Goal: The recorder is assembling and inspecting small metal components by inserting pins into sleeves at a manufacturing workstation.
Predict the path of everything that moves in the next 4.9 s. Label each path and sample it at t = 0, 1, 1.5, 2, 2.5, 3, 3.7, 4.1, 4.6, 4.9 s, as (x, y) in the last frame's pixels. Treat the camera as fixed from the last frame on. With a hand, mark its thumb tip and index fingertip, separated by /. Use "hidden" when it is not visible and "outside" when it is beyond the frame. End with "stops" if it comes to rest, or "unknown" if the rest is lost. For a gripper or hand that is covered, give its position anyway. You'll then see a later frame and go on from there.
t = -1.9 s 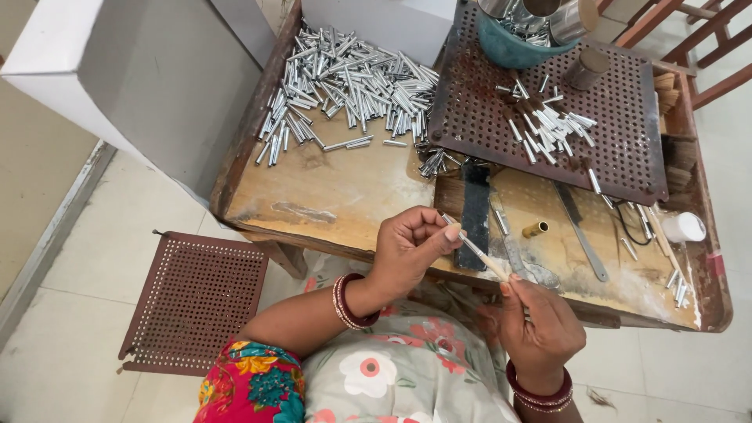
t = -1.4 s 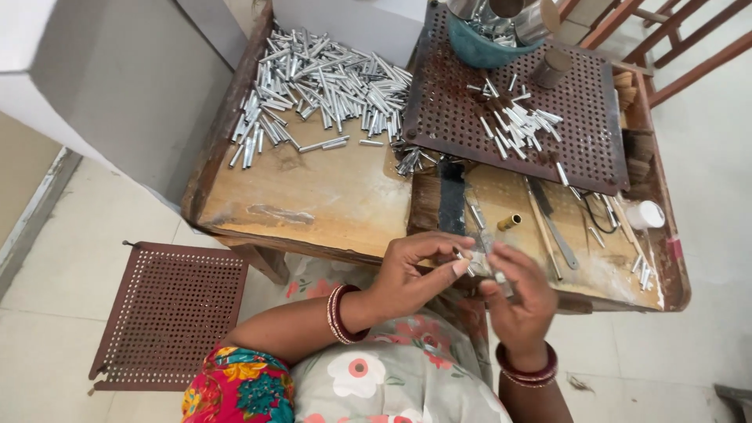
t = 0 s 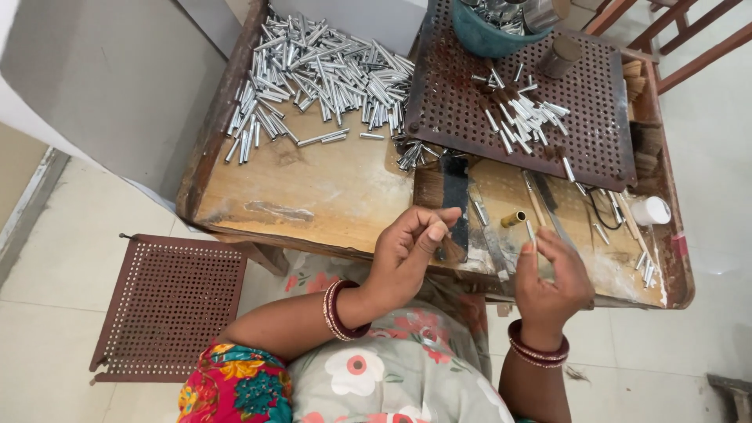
small silver metal sleeve: (531, 235) (500, 223) stops
small silver metal sleeve: (371, 136) (371, 136) (371, 136) (371, 136) (423, 206) (478, 282) (488, 264) (479, 265) (484, 269) (488, 271)
small tuft of brown bristles: (443, 249) (469, 261) (483, 246) (476, 254) (510, 249) (491, 261) (492, 272) hidden hidden hidden
left hand: (436, 228)/(445, 229) (470, 257)/(463, 259) (476, 254)/(471, 256) (470, 256)/(469, 260) (371, 131)/(376, 121) (470, 289)/(477, 283) (463, 266)/(467, 256) (457, 268)/(465, 258) (463, 272)/(468, 261) (467, 275)/(469, 264)
right hand: (529, 242)/(538, 238) (471, 266)/(476, 256) (488, 296)/(508, 242) (473, 256)/(481, 256) (527, 248)/(527, 242) (506, 261)/(503, 257) (499, 271)/(496, 266) (470, 285)/(494, 252) (494, 327)/(512, 248) (497, 307)/(512, 255)

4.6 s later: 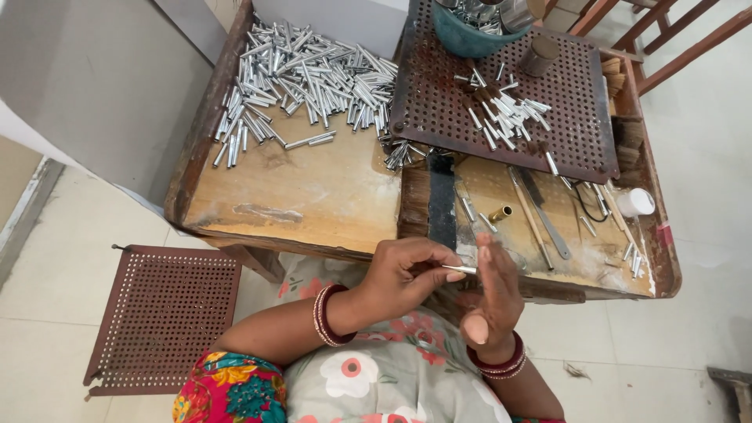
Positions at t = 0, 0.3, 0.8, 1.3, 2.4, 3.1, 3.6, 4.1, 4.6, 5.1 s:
wooden stick tool with metal tip: (531, 220) (531, 220) (533, 212) (477, 274) (515, 205) stops
small silver metal sleeve: (461, 269) (469, 271) (438, 229) (418, 220) (470, 270) (465, 276) (481, 281) (503, 274) (518, 224) hidden
small tuft of brown bristles: hidden hidden hidden hidden hidden (460, 260) (474, 281) (496, 286) (498, 228) hidden
left hand: (450, 273)/(454, 262) (455, 276)/(456, 265) (433, 235)/(433, 232) (413, 221)/(420, 215) (453, 266)/(457, 260) (453, 269)/(454, 269) (474, 295)/(472, 281) (459, 324)/(454, 304) (458, 290)/(438, 284) (375, 204)/(369, 193)
right hand: (481, 328)/(496, 248) (484, 307)/(498, 255) (535, 217)/(546, 219) (488, 281)/(498, 278) (462, 286)/(470, 273) (461, 291)/(469, 279) (477, 302)/(489, 295) (508, 305)/(507, 298) (520, 248)/(526, 236) (546, 241)/(551, 229)

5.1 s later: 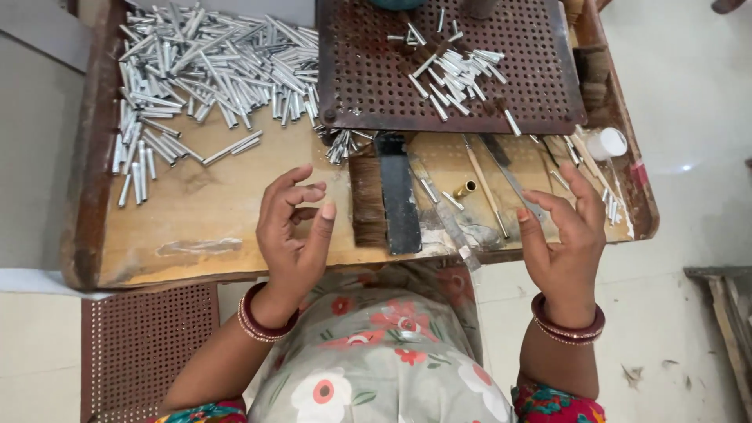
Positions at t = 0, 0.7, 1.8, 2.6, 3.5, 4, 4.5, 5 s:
left hand: (326, 202)/(317, 190) (382, 231)/(381, 133) (342, 216)/(337, 143) (380, 210)/(375, 186) (348, 192)/(359, 156) (337, 197)/(359, 153) (332, 164)/(365, 134) (317, 192)/(349, 150)
right hand: (524, 206)/(528, 192) (465, 193)/(482, 166) (472, 191)/(434, 135) (390, 205)/(383, 191) (383, 227)/(377, 200) (379, 250)/(380, 202) (373, 194)/(372, 144) (389, 241)/(394, 191)

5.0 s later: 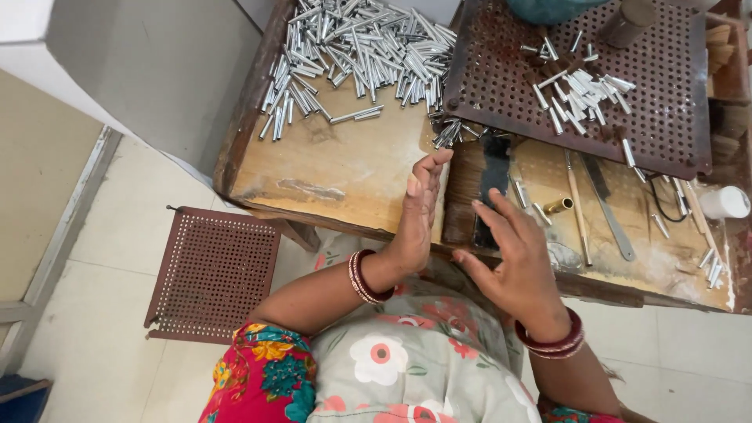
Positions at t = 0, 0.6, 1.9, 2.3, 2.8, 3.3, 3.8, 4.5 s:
short brass tube: (558, 206) (558, 206) (558, 206) (558, 206) (559, 200) (570, 177) (555, 224) (548, 221)
small tuft of brown bristles: hidden (453, 232) (496, 256) (474, 229) (436, 168) (435, 170) (438, 176) (529, 257)
left hand: (412, 181)/(446, 152) (428, 209)/(415, 170) (488, 253)/(477, 256) (462, 228)/(458, 239) (422, 168)/(422, 186) (418, 167)/(420, 188) (421, 174)/(423, 194) (517, 246)/(505, 256)
right hand: (460, 247)/(480, 200) (458, 237)/(461, 228) (488, 257)/(500, 246) (525, 262)/(544, 246) (547, 200)/(560, 191) (559, 186)/(567, 185) (544, 231)/(551, 222) (521, 286)/(530, 239)

